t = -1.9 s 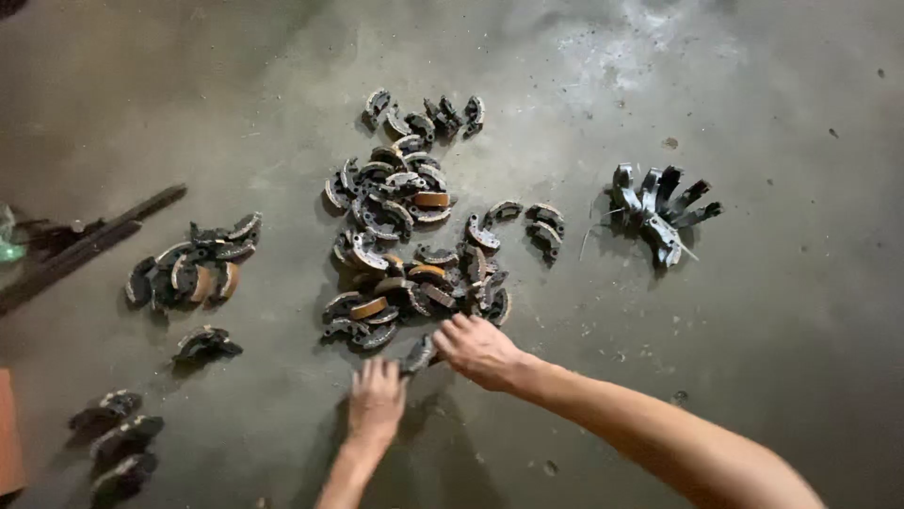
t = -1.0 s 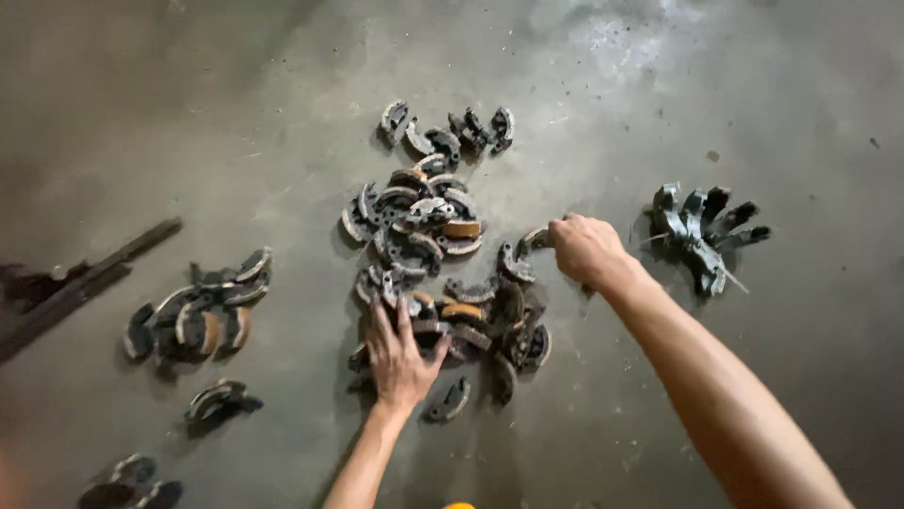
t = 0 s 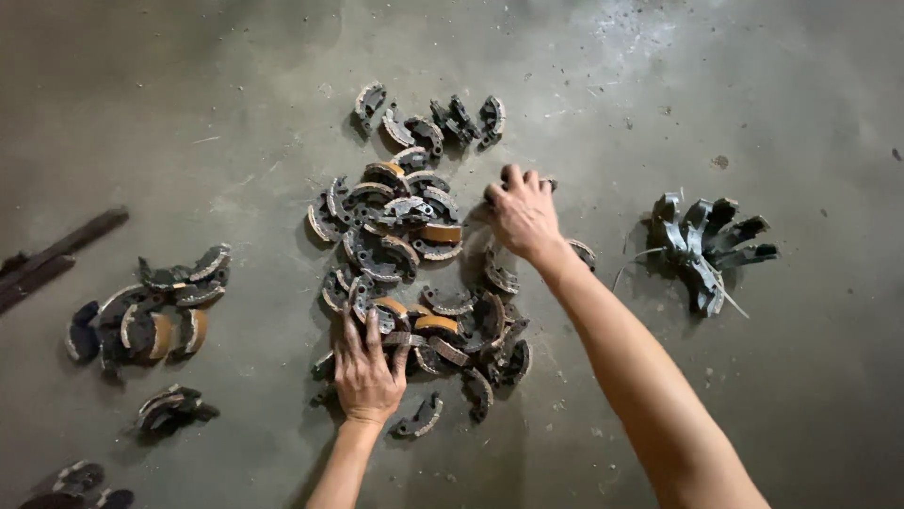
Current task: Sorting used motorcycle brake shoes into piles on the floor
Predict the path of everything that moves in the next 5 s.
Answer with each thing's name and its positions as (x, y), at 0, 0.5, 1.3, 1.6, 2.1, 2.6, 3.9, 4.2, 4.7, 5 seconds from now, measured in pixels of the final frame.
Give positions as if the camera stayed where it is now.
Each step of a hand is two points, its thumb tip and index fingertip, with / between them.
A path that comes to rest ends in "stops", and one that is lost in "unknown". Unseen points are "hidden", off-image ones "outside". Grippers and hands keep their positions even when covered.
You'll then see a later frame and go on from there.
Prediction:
grey curved brake shoe: (493, 206) (545, 197) stops
grey curved brake shoe: (499, 271) (499, 271) (499, 271) (499, 271) (499, 271) (499, 271) (499, 271) (499, 268) (563, 242) (571, 223)
tan-lined brake shoe: hidden hidden hidden hidden hidden (527, 318) hidden hidden (552, 327) (552, 327)
right hand: (495, 209)/(492, 189) (451, 208)/(462, 198) (569, 280)/(555, 229) (498, 301)/(530, 302) (535, 311)/(533, 309) (549, 323)/(547, 305) (518, 289)/(516, 265) (506, 290)/(512, 272) (546, 256)/(554, 248) (563, 224)/(566, 227)

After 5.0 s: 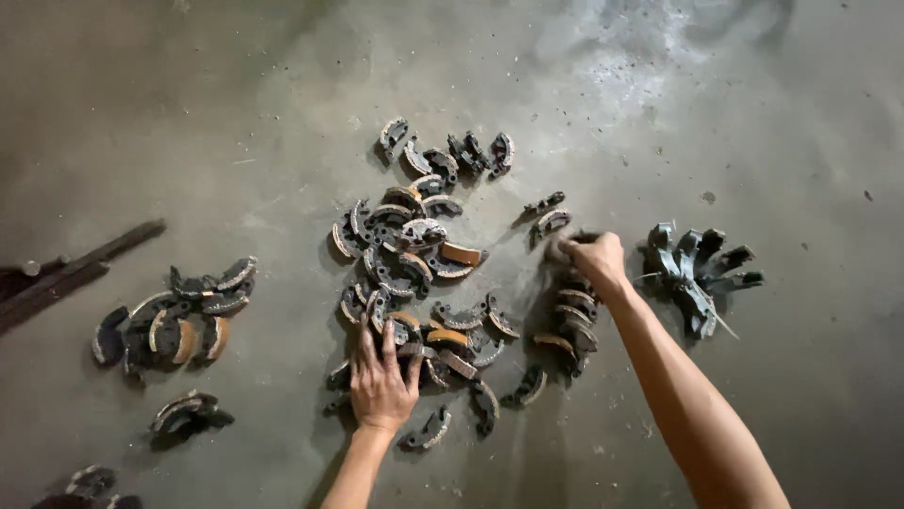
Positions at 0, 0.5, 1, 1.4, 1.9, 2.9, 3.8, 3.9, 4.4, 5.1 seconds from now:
pale-edged brake shoe: (501, 153) (499, 143) (540, 174) (561, 185) (561, 185) (561, 185) (561, 185) (561, 185) hidden hidden
grey curved brake shoe: (476, 151) (476, 151) (476, 151) (494, 137) (544, 153) stops
brown-lined brake shoe: (460, 153) (460, 153) (460, 153) (481, 155) (521, 161) stops
orange-lined brake shoe: (403, 198) (403, 198) (403, 198) (403, 198) (403, 198) (403, 198) (427, 207) (448, 195) hidden hidden
right hand: (565, 247)/(568, 249) (475, 152)/(485, 112) (532, 171)/(536, 156) (487, 166)/(483, 150) (456, 244)/(460, 242) (481, 196)/(482, 184) (455, 198)/(447, 182) (450, 210)/(460, 195) (465, 214)/(458, 199) (496, 200)/(507, 172)

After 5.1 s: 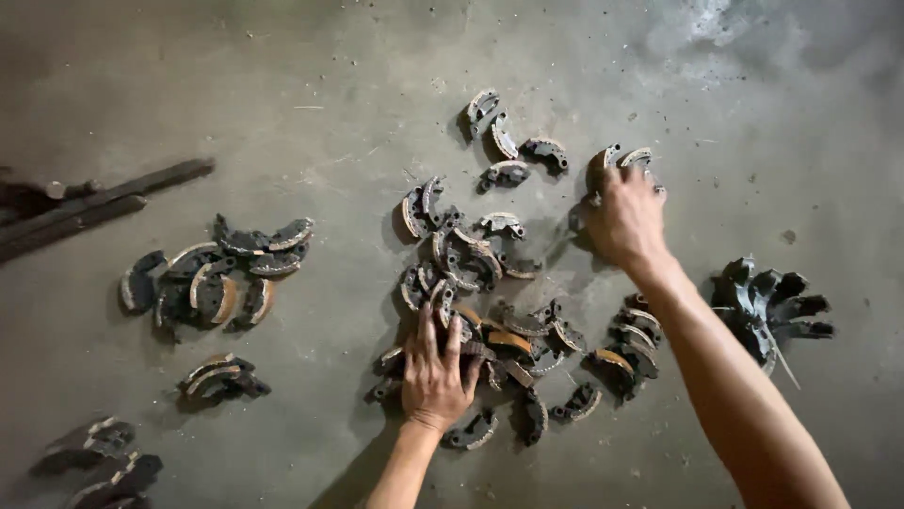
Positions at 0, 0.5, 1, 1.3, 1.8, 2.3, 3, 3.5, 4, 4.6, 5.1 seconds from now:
grey curved brake shoe: (482, 109) (482, 109) (482, 109) (482, 109) (482, 109) (480, 96) (659, 246) (646, 240) stops
dark worn brake shoe: (545, 153) (545, 153) (545, 153) (545, 153) (537, 144) (505, 226) stops
silver brake shoe: (501, 223) (545, 215) (557, 209) stops
tan-lined brake shoe: (613, 363) (613, 363) (613, 363) (613, 363) (613, 363) (613, 363) (613, 363) (641, 367) (658, 347) (661, 303) hidden
grey curved brake shoe: (504, 175) (504, 175) (504, 175) (504, 175) (505, 178) (480, 230) stops
tan-edged brake shoe: (411, 213) (411, 213) (408, 201) (514, 198) hidden hidden hidden hidden hidden hidden hidden
left hand: (480, 358)/(456, 316) (482, 358)/(457, 317) (476, 363)/(455, 318) (483, 358)/(456, 318) (485, 364)/(457, 322) (486, 359)/(463, 317) (486, 362)/(464, 323) (485, 361)/(461, 322) (488, 363)/(464, 325) (488, 359)/(465, 321) (498, 361)/(470, 322)
right hand: (586, 203)/(603, 174) (548, 219)/(560, 212) (410, 211)/(414, 213) (510, 205)/(504, 191) (490, 182)/(505, 123) (490, 122)/(467, 91) (677, 268)/(683, 249) (652, 389)/(656, 370) (649, 351)/(650, 339) (661, 309)/(670, 315) (609, 370)/(621, 357)

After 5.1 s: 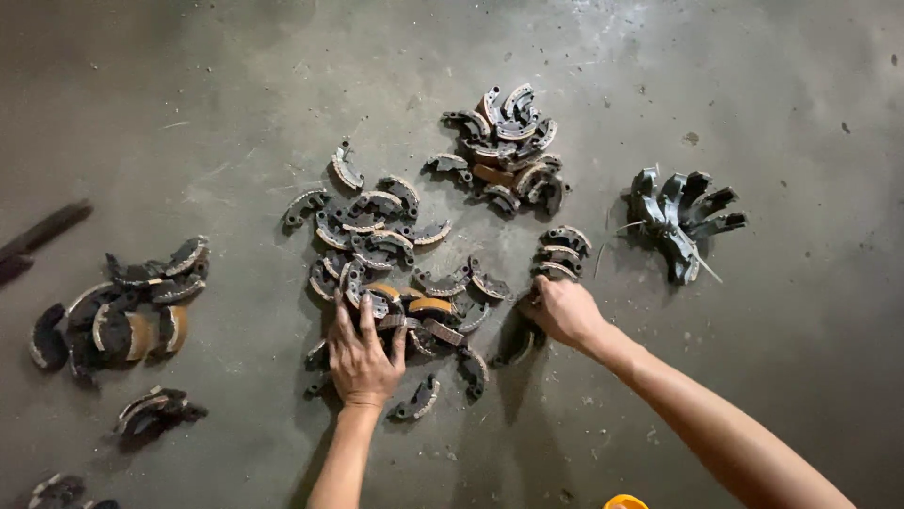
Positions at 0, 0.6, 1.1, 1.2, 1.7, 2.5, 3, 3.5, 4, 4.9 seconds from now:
pale silver brake shoe: (345, 167) (345, 167) (345, 167) (345, 167) (345, 167) (345, 167) (344, 169) (467, 139) (472, 148) hidden
dark worn brake shoe: (517, 344) (517, 344) (531, 284) (508, 207) hidden hidden hidden hidden hidden hidden
grey curved brake shoe: (377, 204) (377, 204) (377, 204) (377, 204) (377, 204) (377, 204) (377, 204) (377, 204) (367, 209) (434, 135)
right hand: (530, 309)/(540, 294) (533, 201)/(541, 177) (529, 293)/(533, 280) (530, 244)/(525, 206) (484, 298)/(500, 272) (466, 270)/(450, 269) (348, 188)/(357, 162) (465, 143)/(463, 122) (390, 203)/(365, 182) (412, 166)/(403, 148)

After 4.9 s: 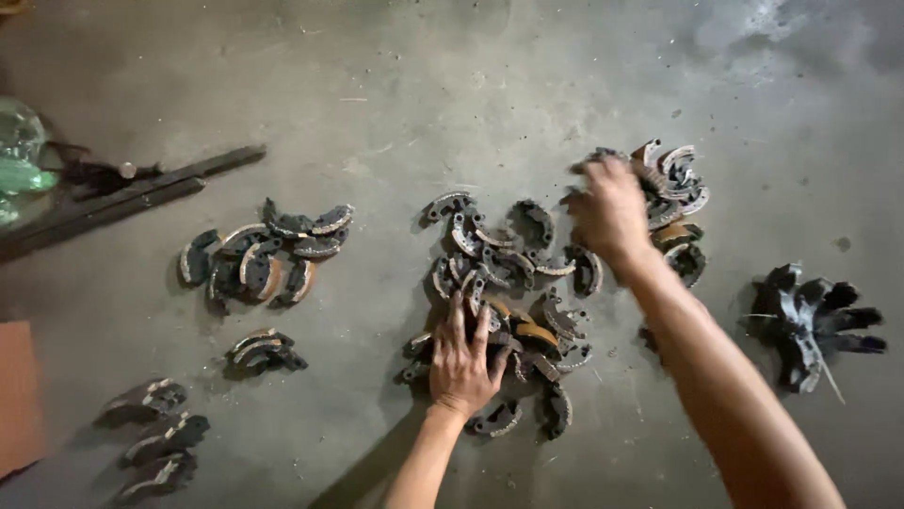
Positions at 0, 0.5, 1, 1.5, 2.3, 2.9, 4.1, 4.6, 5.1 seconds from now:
orange-lined brake shoe: (535, 334) (535, 334) (535, 334) (535, 334) (535, 334) (535, 334) (535, 334) (548, 340) (646, 331)
orange-lined brake shoe: (497, 306) (497, 306) (497, 306) (497, 306) (497, 306) (497, 306) hidden (521, 312) (574, 320)
grey curved brake shoe: (446, 206) (503, 183) (697, 268) (688, 258) hidden hidden hidden hidden hidden
left hand: (509, 348)/(486, 307) (511, 349)/(487, 308) (517, 347)/(492, 308) (517, 347)/(493, 306) (513, 350)/(488, 309) (515, 347)/(489, 308) (496, 338)/(484, 304) (527, 332)/(539, 314) (572, 316)/(555, 313)
right hand: (571, 191)/(571, 172) (517, 208)/(527, 186) (684, 293)/(709, 286) (639, 324)/(660, 292) (610, 261)/(634, 230) (607, 341)/(610, 332) (587, 316)/(602, 291) (547, 381)/(542, 360) (633, 341)/(645, 335)

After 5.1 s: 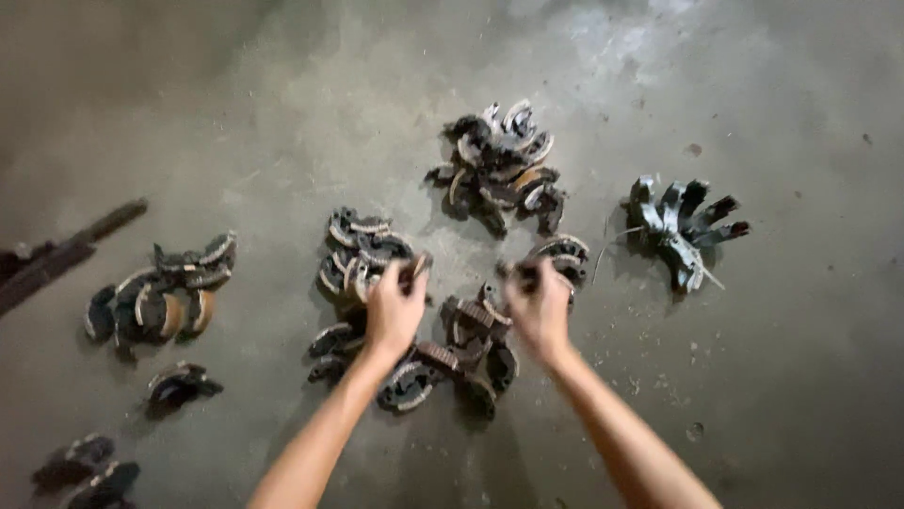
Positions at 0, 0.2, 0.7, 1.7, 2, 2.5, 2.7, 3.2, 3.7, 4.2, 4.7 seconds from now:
orange-lined brake shoe: (523, 273) (537, 183) hidden hidden hidden hidden hidden hidden hidden hidden hidden
orange-lined brake shoe: (417, 271) (453, 195) (460, 166) (460, 166) (460, 166) hidden hidden hidden hidden hidden hidden
grey curved brake shoe: (408, 389) (408, 389) (408, 389) (408, 389) (408, 389) (408, 389) (408, 389) (425, 375) hidden hidden hidden
brown ribbed brake shoe: (475, 314) (475, 314) (473, 299) (505, 290) (544, 185) hidden hidden hidden hidden hidden hidden
left hand: (434, 273)/(425, 276) (470, 210)/(459, 214) (362, 317)/(369, 302) (431, 343)/(429, 333) (422, 334)/(426, 325) (453, 346)/(455, 322) (407, 341)/(412, 329) (412, 405)/(407, 382) (353, 353)/(349, 335) (389, 375)/(393, 343) (385, 334)/(387, 327)
right hand: (501, 283)/(509, 273) (513, 201)/(528, 191) (464, 305)/(455, 285) (479, 303)/(479, 289) (530, 205)/(534, 184) (490, 299)/(498, 294) (489, 268)/(491, 249) (449, 357)/(444, 339) (399, 347)/(372, 331) (456, 357)/(451, 331) (505, 234)/(510, 205)

